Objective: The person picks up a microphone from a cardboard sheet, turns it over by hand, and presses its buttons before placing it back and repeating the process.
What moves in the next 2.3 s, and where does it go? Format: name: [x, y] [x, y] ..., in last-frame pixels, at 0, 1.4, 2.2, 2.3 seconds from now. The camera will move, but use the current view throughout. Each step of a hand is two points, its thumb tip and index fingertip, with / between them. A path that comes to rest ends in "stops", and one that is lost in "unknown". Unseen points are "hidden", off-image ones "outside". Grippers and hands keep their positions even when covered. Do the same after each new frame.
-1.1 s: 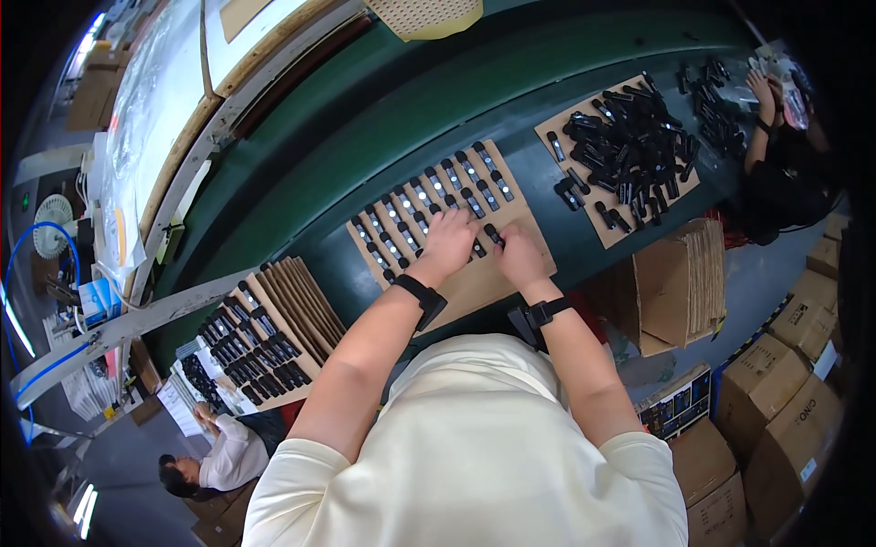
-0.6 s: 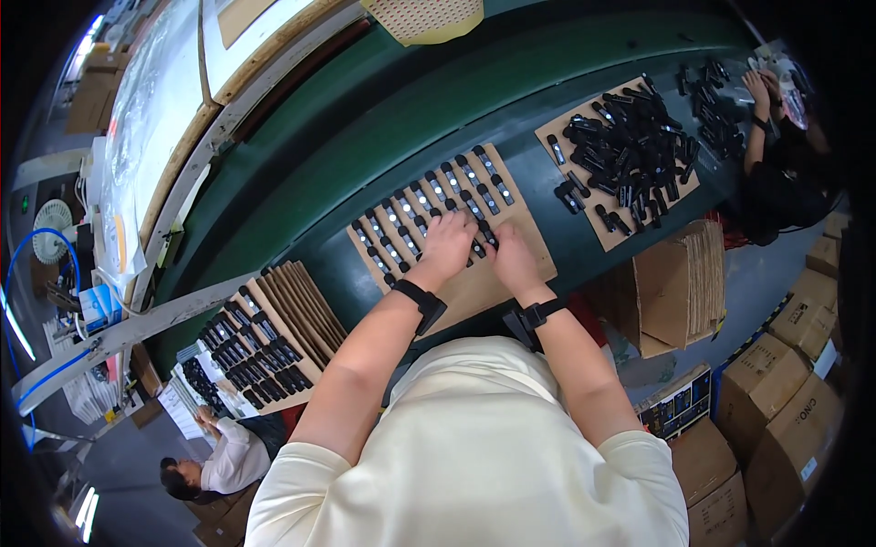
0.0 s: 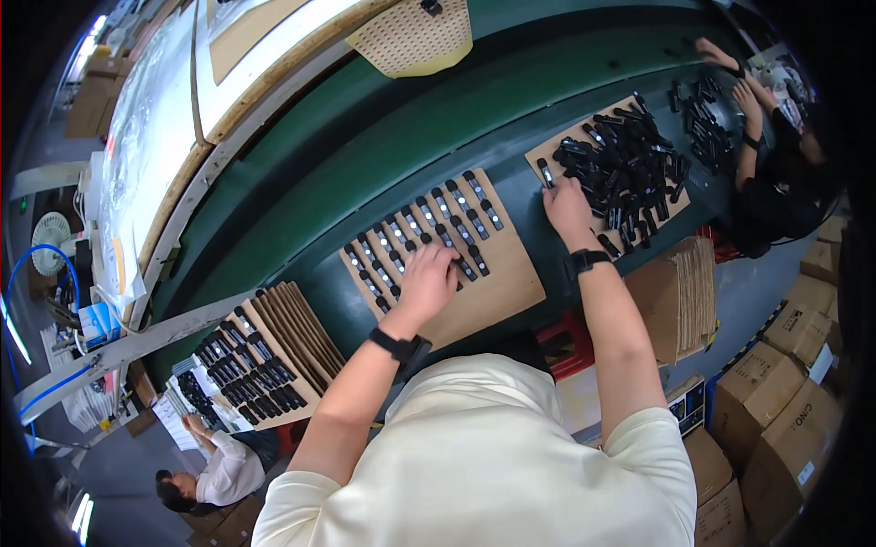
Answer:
black microphone with small display: [546, 174] [375, 468] [360, 496] [360, 495]
left hand: [449, 272]/[455, 259] [392, 455]/[369, 446] [387, 482]/[361, 478] [386, 481]/[360, 476]
right hand: [544, 193]/[552, 189] [414, 459]/[409, 433] [399, 483]/[388, 480] [400, 482]/[390, 477]

